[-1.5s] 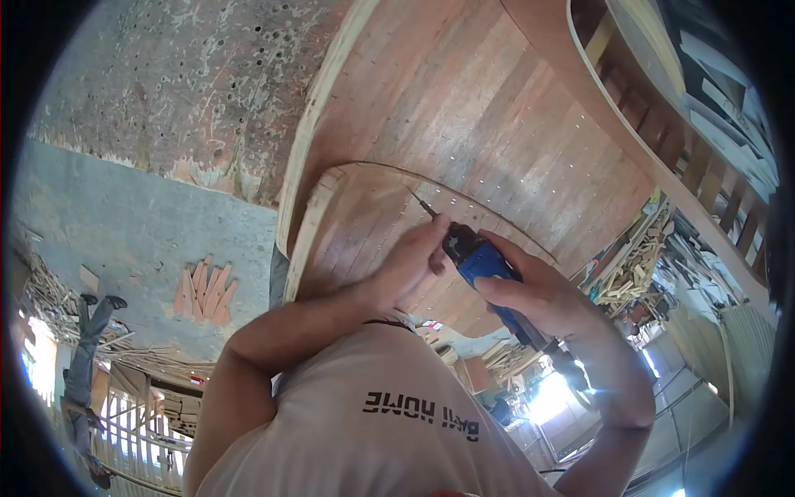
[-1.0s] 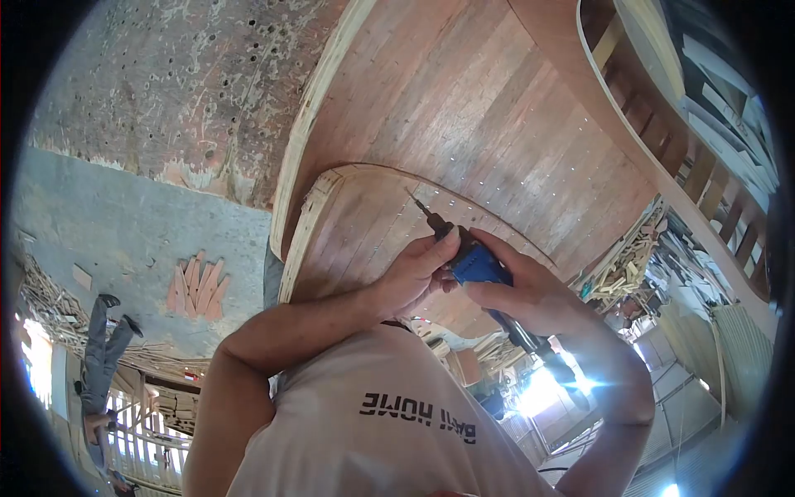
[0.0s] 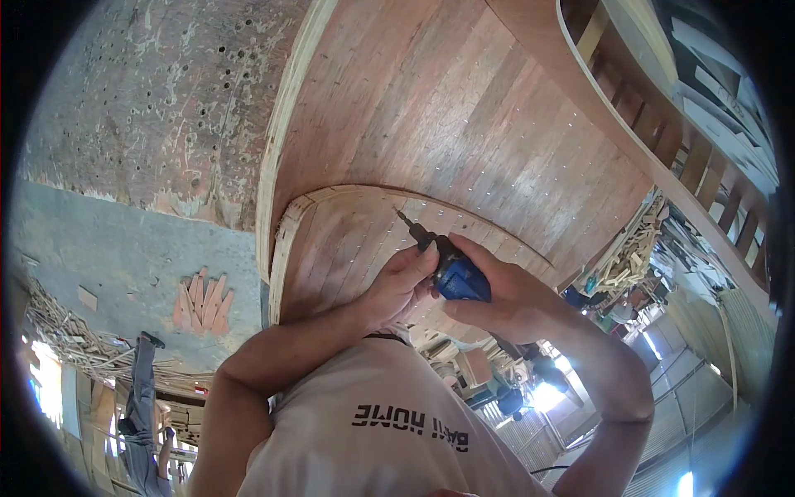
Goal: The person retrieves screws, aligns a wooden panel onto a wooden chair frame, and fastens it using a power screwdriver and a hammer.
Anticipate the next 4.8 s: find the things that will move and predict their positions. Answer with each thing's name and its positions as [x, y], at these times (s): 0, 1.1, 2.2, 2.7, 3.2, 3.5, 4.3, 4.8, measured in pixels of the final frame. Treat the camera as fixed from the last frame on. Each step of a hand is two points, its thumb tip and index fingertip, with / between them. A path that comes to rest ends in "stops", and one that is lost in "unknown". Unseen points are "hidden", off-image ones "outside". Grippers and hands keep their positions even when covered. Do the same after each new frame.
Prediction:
blue power screwdriver: [457, 275] [451, 274] [460, 266] [449, 272] [448, 274] [449, 274] [475, 293] [472, 295]
small curved wooden panel: [373, 251] [390, 265] [389, 267] [387, 266] [392, 266] [390, 266] [384, 261] [384, 261]
left hand: [426, 248]/[453, 255] [287, 260]/[296, 209] [280, 254]/[295, 207] [270, 240]/[293, 206] [270, 239]/[295, 209] [273, 237]/[298, 199] [441, 242]/[466, 270] [432, 238]/[461, 264]
right hand: [453, 309]/[462, 238] [453, 323]/[463, 239] [461, 307]/[461, 225] [454, 312]/[454, 233] [455, 319]/[453, 235] [452, 312]/[449, 234] [519, 290]/[505, 294] [497, 338]/[498, 272]

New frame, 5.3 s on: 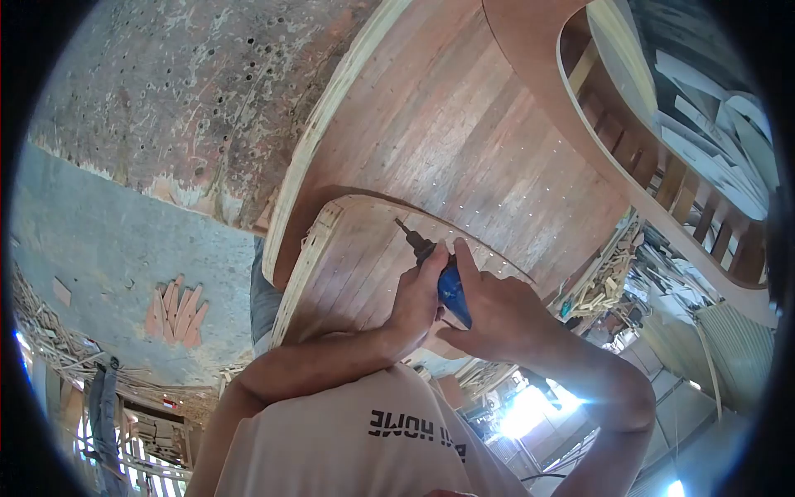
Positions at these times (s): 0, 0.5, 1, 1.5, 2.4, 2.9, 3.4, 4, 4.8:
blue power screwdriver: [450, 285] [457, 289] [461, 296] [477, 299] [475, 300] [457, 289] [462, 287] [459, 288] [449, 283]
left hand: [438, 247]/[452, 278] [446, 247]/[457, 282] [429, 249]/[450, 281] [446, 243]/[462, 266] [391, 234]/[414, 248] [380, 218]/[407, 233] stops
right hand: [449, 329]/[469, 249] [461, 326]/[478, 253] [466, 346]/[481, 263] [518, 305]/[512, 327] [477, 350]/[489, 272] [458, 337]/[468, 259] [466, 332]/[470, 257] [464, 335]/[468, 252] [458, 326]/[460, 247]

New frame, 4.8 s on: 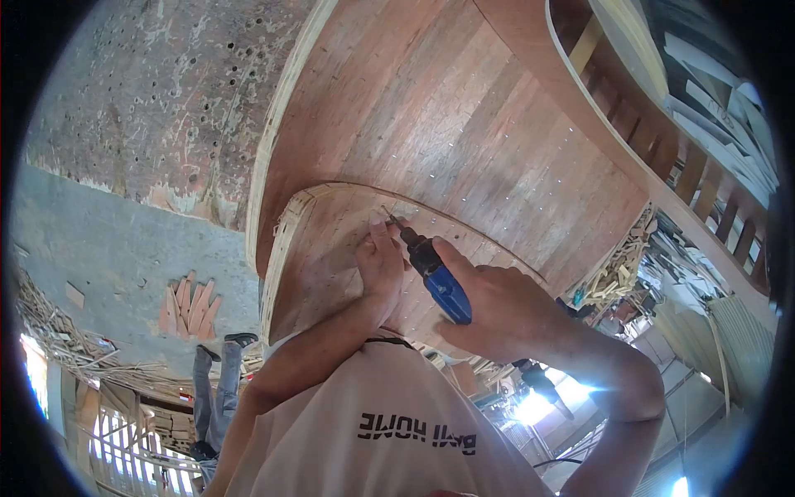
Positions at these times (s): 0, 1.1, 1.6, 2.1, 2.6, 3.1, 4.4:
blue power screwdriver: [442, 283] [444, 275] [433, 267] [441, 266] [433, 275] [432, 273] [472, 238]
small curved wooden panel: [410, 286] [410, 286] [410, 286] [410, 286] [410, 286] [410, 286] [396, 249]
left hand: [376, 217]/[407, 227] [375, 218]/[402, 233] [370, 215]/[400, 236] [384, 220]/[413, 237] [394, 225]/[433, 245] [394, 227]/[426, 241] [289, 269]/[257, 214]
right hand: [451, 328]/[455, 245] [441, 321]/[441, 233] [442, 308]/[435, 227] [426, 311]/[429, 223] [421, 317]/[423, 227] [429, 302]/[425, 226] [464, 254]/[509, 235]

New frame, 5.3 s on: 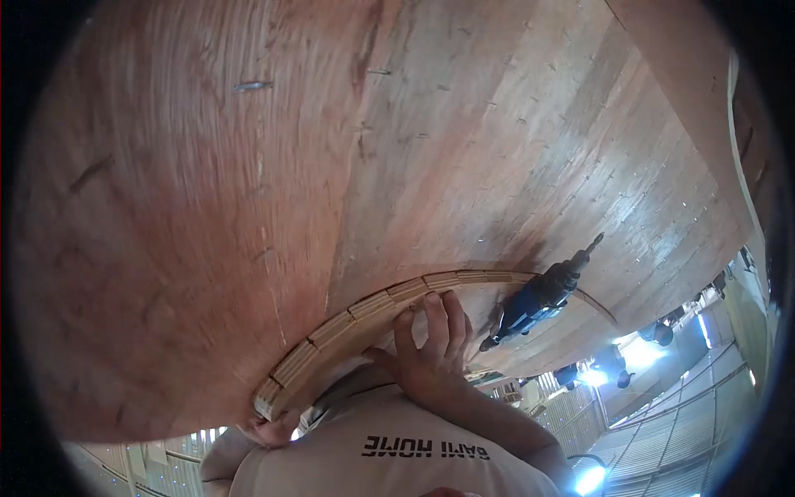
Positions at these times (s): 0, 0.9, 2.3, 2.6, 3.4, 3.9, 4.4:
dark metal hammer: hidden hidden [657, 243] [657, 243] [689, 370] [460, 351] [495, 407]
small curved wooden panel: [385, 335] [450, 381] [405, 286] [405, 252] [453, 305] [419, 376] [416, 383]
left hand: [291, 422]/[251, 367] [292, 409]/[261, 388] [283, 355]/[224, 305] [237, 338]/[219, 297] [327, 386]/[268, 359] [302, 384]/[258, 376] [314, 386]/[255, 379]
right hand: [371, 348]/[406, 312] [507, 349]/[552, 331] [601, 365]/[604, 357] [660, 256]/[665, 254] [708, 382]/[713, 361] [439, 400]/[438, 377] [460, 456]/[458, 441]

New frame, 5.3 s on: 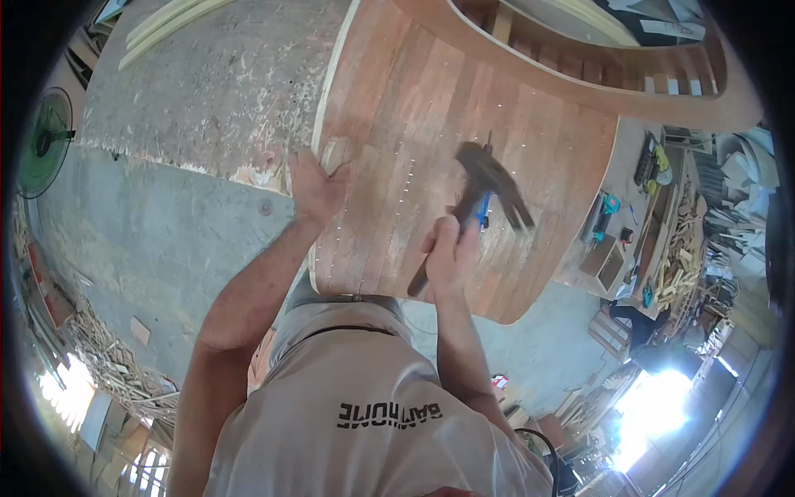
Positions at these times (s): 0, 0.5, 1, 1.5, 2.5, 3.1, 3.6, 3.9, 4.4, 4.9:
blue power screwdriver: [482, 211] [482, 211] [482, 211] [482, 211] [481, 190] [454, 226] [422, 227] [421, 215] [417, 209] [415, 210]
dark metal hammer: [467, 205] [441, 192] [452, 129] stops
small curved wooden panel: [410, 231] [416, 210] [399, 174] [385, 183] [432, 209] [418, 224] [419, 228] [421, 220] [433, 193] [427, 175]
left hand: [343, 168]/[316, 157] [344, 171]/[323, 159] [339, 177]/[311, 152] [335, 185]/[304, 164] [345, 165]/[325, 162] [341, 167]/[319, 164] [342, 166]/[317, 156] [343, 170]/[318, 161] [341, 171]/[318, 159] [370, 168]/[379, 158]
right hand: [440, 217]/[436, 223] [429, 196]/[431, 198] [399, 186]/[404, 161] [387, 195]/[387, 172] [465, 215]/[481, 200] [447, 263]/[447, 259] [425, 264]/[425, 232] [429, 236]/[428, 217] [429, 200]/[422, 232] [433, 199]/[420, 224]

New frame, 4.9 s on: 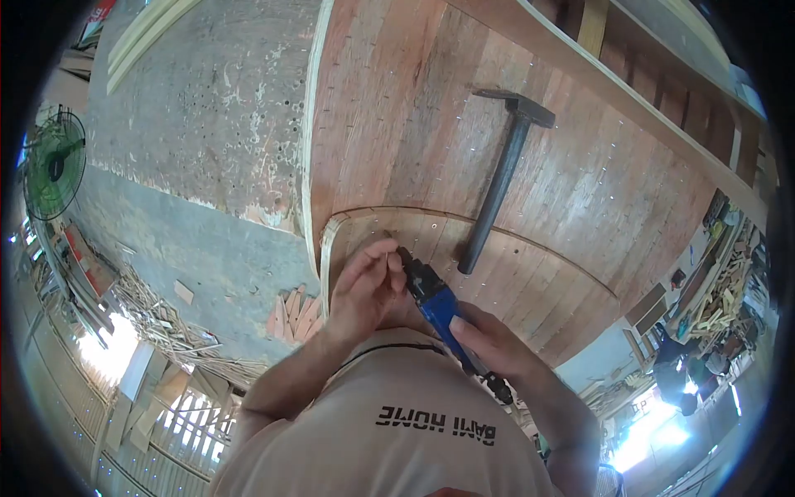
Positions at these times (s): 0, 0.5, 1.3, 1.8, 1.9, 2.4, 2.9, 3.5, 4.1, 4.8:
blue power screwdriver: [436, 306] [467, 328] [452, 341] [455, 331] [455, 327] [454, 306] [441, 286] [401, 268] [396, 265] [395, 273]
small curved wooden panel: [462, 288] [462, 288] [462, 288] [462, 288] [462, 288] [462, 288] [462, 288] [462, 288] [380, 286] [376, 280]
left hand: [381, 264]/[395, 243] [374, 253]/[391, 242] [378, 248]/[392, 247] [372, 249]/[399, 247] [370, 248]/[400, 250] [369, 241]/[396, 240] [398, 255]/[434, 262] [361, 279]/[357, 257] [339, 235]/[319, 225] [340, 239]/[319, 225]
right hand: [453, 319]/[441, 313] [483, 359]/[465, 330] [452, 378]/[467, 327] [458, 370]/[463, 328] [458, 367]/[461, 327] [452, 349]/[470, 309] [420, 325]/[450, 290] [375, 306]/[423, 277] [376, 301]/[427, 273] [384, 309]/[409, 229]

